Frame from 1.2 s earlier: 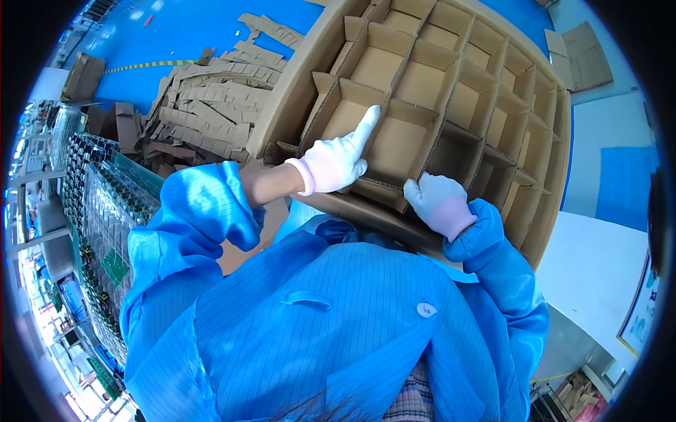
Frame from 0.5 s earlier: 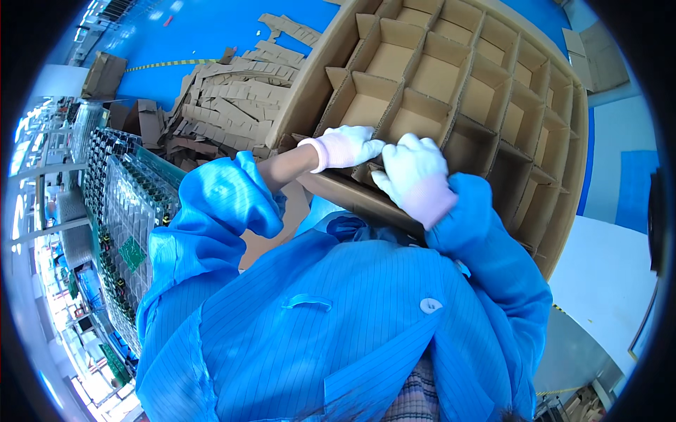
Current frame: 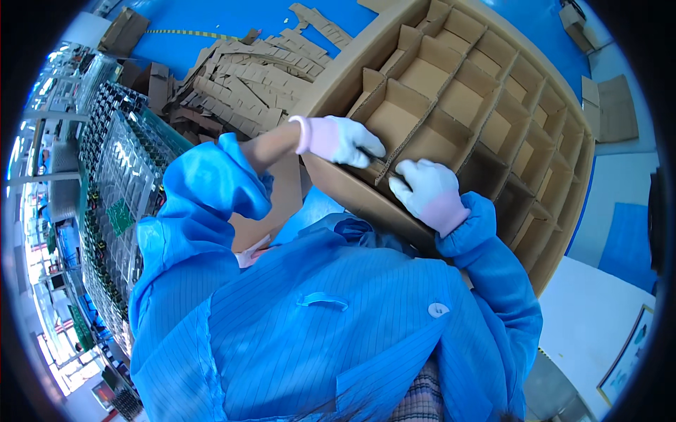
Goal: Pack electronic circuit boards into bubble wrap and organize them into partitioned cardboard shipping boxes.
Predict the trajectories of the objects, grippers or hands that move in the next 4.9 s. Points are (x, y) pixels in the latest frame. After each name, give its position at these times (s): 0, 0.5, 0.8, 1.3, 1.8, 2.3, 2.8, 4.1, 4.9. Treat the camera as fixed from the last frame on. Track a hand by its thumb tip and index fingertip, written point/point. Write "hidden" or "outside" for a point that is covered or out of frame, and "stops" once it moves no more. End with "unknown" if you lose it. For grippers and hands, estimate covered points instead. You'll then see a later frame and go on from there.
cardboard divider grid: (477, 127) (451, 110) (461, 114) (483, 125) (500, 129) (498, 119) (501, 142) (450, 206) hidden
left hand: (378, 158)/(381, 160) (366, 160)/(367, 160) (368, 161)/(372, 158) (441, 208)/(466, 176) (463, 189)/(489, 155) (496, 118)/(502, 85) (505, 226)/(526, 197) (383, 166)/(356, 122) (310, 372)/(317, 369)
right hand: (406, 186)/(406, 178) (407, 166)/(397, 154) (402, 169)/(396, 163) (476, 190)/(479, 187) (527, 180)/(529, 177) (519, 105)/(524, 126) (569, 178)/(569, 199) (557, 192)/(553, 179) (268, 301)/(270, 292)

